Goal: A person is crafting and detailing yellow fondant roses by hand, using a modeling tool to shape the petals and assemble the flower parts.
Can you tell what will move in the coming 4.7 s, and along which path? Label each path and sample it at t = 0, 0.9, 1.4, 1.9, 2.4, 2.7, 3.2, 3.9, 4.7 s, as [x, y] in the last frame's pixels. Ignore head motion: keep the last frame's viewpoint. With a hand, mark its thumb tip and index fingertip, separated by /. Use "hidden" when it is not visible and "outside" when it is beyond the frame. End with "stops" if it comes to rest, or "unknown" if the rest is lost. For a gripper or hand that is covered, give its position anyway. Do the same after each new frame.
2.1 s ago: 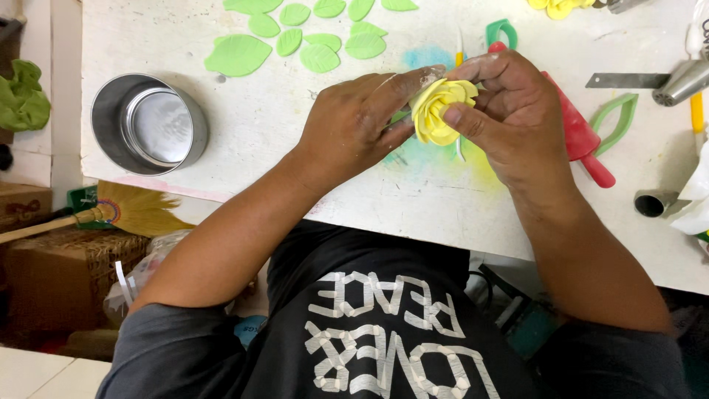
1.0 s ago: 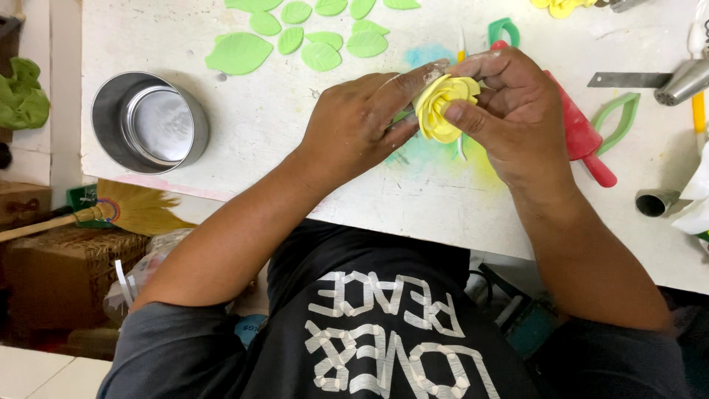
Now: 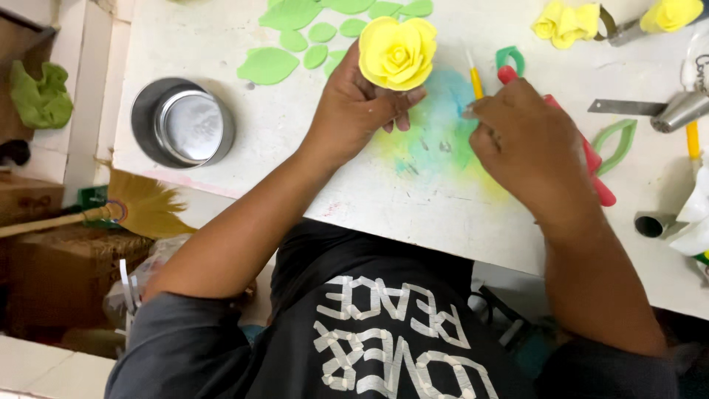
yellow fondant rose: [397, 53] [404, 80] [441, 144] [446, 155] stops
yellow modeling tool with white tips: [479, 91] [500, 112] [633, 108] [600, 108] [576, 113] [573, 114] [579, 114] [572, 118] [570, 118]
left hand: [406, 98]/[394, 35] [433, 111]/[418, 57] [445, 165]/[451, 114] [443, 179]/[457, 130] [445, 180]/[457, 132] [442, 179]/[456, 134] stops
right hand: [484, 131]/[468, 107] [483, 108]/[463, 117] [612, 95]/[600, 89] [556, 118]/[526, 122] [513, 128]/[490, 135] [512, 128]/[490, 136] [514, 124]/[500, 127] [510, 129]/[497, 129] [507, 127]/[492, 128]

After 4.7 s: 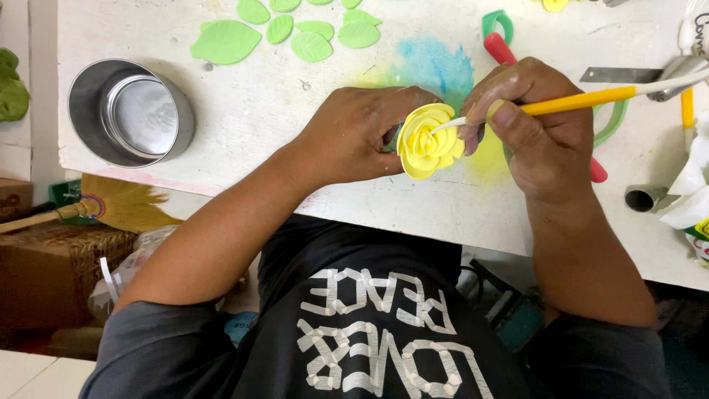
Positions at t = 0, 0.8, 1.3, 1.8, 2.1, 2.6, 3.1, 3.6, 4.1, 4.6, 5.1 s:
yellow fondant rose: [429, 141] [395, 81] [402, 114] [403, 118] [402, 118] [399, 118] [398, 119] [415, 129] stops
yellow modeling tool with white tips: [569, 103] [550, 87] [547, 111] [541, 115] [540, 115] [538, 114] [542, 114] [577, 137] [533, 156] [529, 155] [538, 155]
left hand: [423, 162]/[439, 114] [431, 120]/[404, 71] [421, 125]/[410, 77] [419, 115]/[410, 81] [422, 118]/[409, 83] [429, 132]/[407, 83] [428, 132]/[407, 82] [425, 130]/[418, 104] stops
right hand: [494, 106]/[478, 108] [493, 89]/[496, 75] [474, 113]/[484, 96] [466, 115]/[474, 103] [469, 118]/[471, 108] [467, 121]/[467, 104] [469, 125]/[473, 103] [498, 131]/[484, 115] [459, 142]/[452, 135] [449, 144]/[447, 138] [454, 143]/[448, 138]

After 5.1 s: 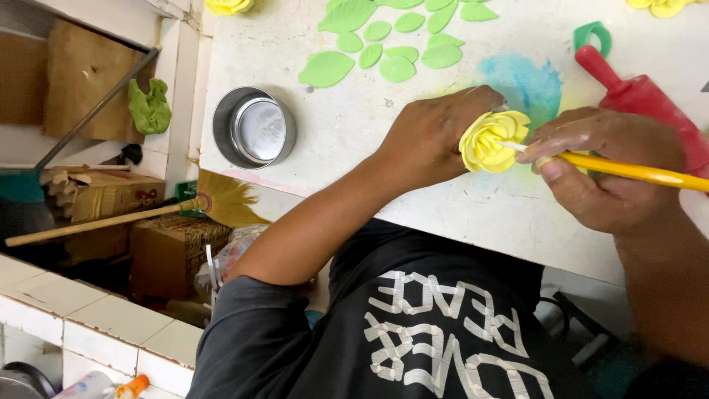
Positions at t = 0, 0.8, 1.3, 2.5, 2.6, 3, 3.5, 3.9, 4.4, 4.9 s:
yellow fondant rose: [493, 142] [489, 140] [491, 146] [492, 147] [492, 147] [489, 141] [488, 139] [489, 139] [472, 123] [487, 121]
yellow modeling tool with white tips: [631, 170] [586, 131] [567, 117] [558, 120] [559, 120] [572, 118] [554, 121] [553, 122] [594, 114] [561, 109]
left hand: [501, 147]/[499, 115] [496, 145]/[492, 121] [497, 146]/[495, 124] [501, 149]/[496, 125] [501, 149]/[497, 125] [496, 142]/[490, 125] [497, 140]/[492, 119] [497, 140]/[492, 120] [503, 133]/[490, 80] [502, 135]/[503, 61]
right hand: [533, 156]/[527, 151] [505, 142]/[527, 99] [498, 147]/[518, 85] [492, 147]/[514, 90] [492, 147]/[514, 90] [506, 139]/[522, 84] [492, 147]/[510, 89] [490, 148]/[505, 84] [563, 93]/[528, 75] [501, 128]/[510, 77]

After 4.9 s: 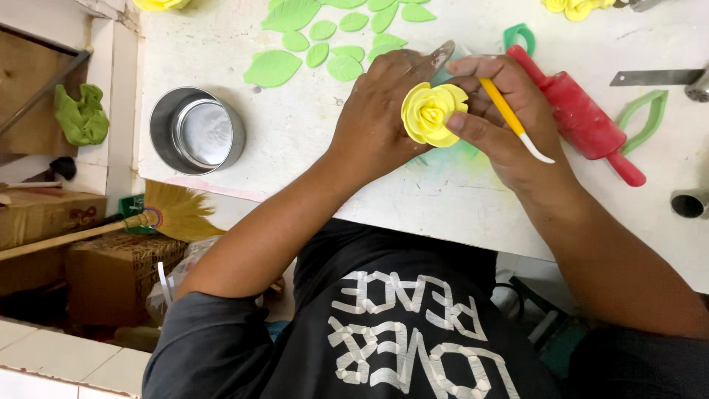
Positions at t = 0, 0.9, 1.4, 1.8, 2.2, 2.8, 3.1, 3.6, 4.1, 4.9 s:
yellow fondant rose: [433, 114] [442, 119] [443, 121] [449, 120] [427, 134] [430, 134] [428, 133] [430, 134] [429, 134] [434, 132]
yellow modeling tool with white tips: [497, 100] [496, 102] [494, 102] [502, 98] [498, 106] [482, 103] [472, 108] [469, 109] [466, 108] [500, 98]
left hand: [449, 127]/[444, 56] [457, 137]/[449, 57] [457, 136]/[448, 54] [461, 149]/[447, 60] [423, 157]/[419, 87] [426, 159]/[421, 92] [432, 172]/[413, 93] [428, 166]/[416, 112] [427, 166]/[416, 111] [429, 174]/[433, 137]
right hand: [446, 119]/[451, 71] [450, 117]/[447, 73] [444, 117]/[449, 80] [452, 106]/[453, 76] [441, 113]/[446, 91] [438, 122]/[438, 90] [428, 128]/[432, 92] [424, 134]/[429, 92] [424, 130]/[428, 92] [463, 95]/[459, 73]

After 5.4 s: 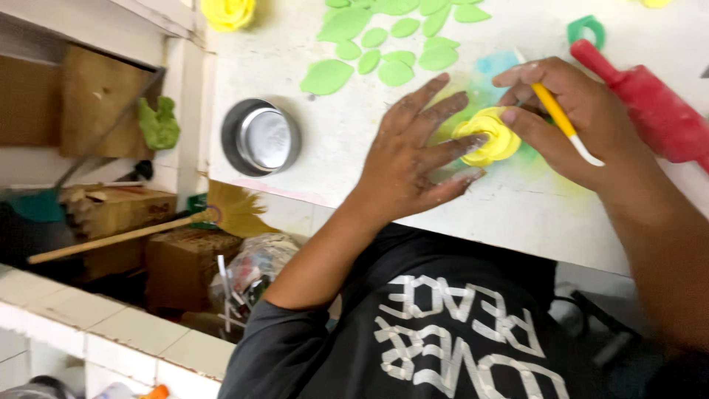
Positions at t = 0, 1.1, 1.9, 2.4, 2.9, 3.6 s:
yellow modeling tool with white tips: [552, 106] [550, 106] [550, 104] [545, 105] [546, 102] [595, 79]
left hand: [477, 175]/[484, 140] [457, 153]/[458, 130] [473, 165]/[482, 132] [465, 154]/[468, 136] [458, 147]/[463, 128] [476, 162]/[477, 72]
right hand: [503, 112]/[498, 84] [502, 112]/[503, 89] [503, 113]/[501, 86] [496, 123]/[500, 85] [500, 123]/[500, 83] [569, 60]/[570, 36]

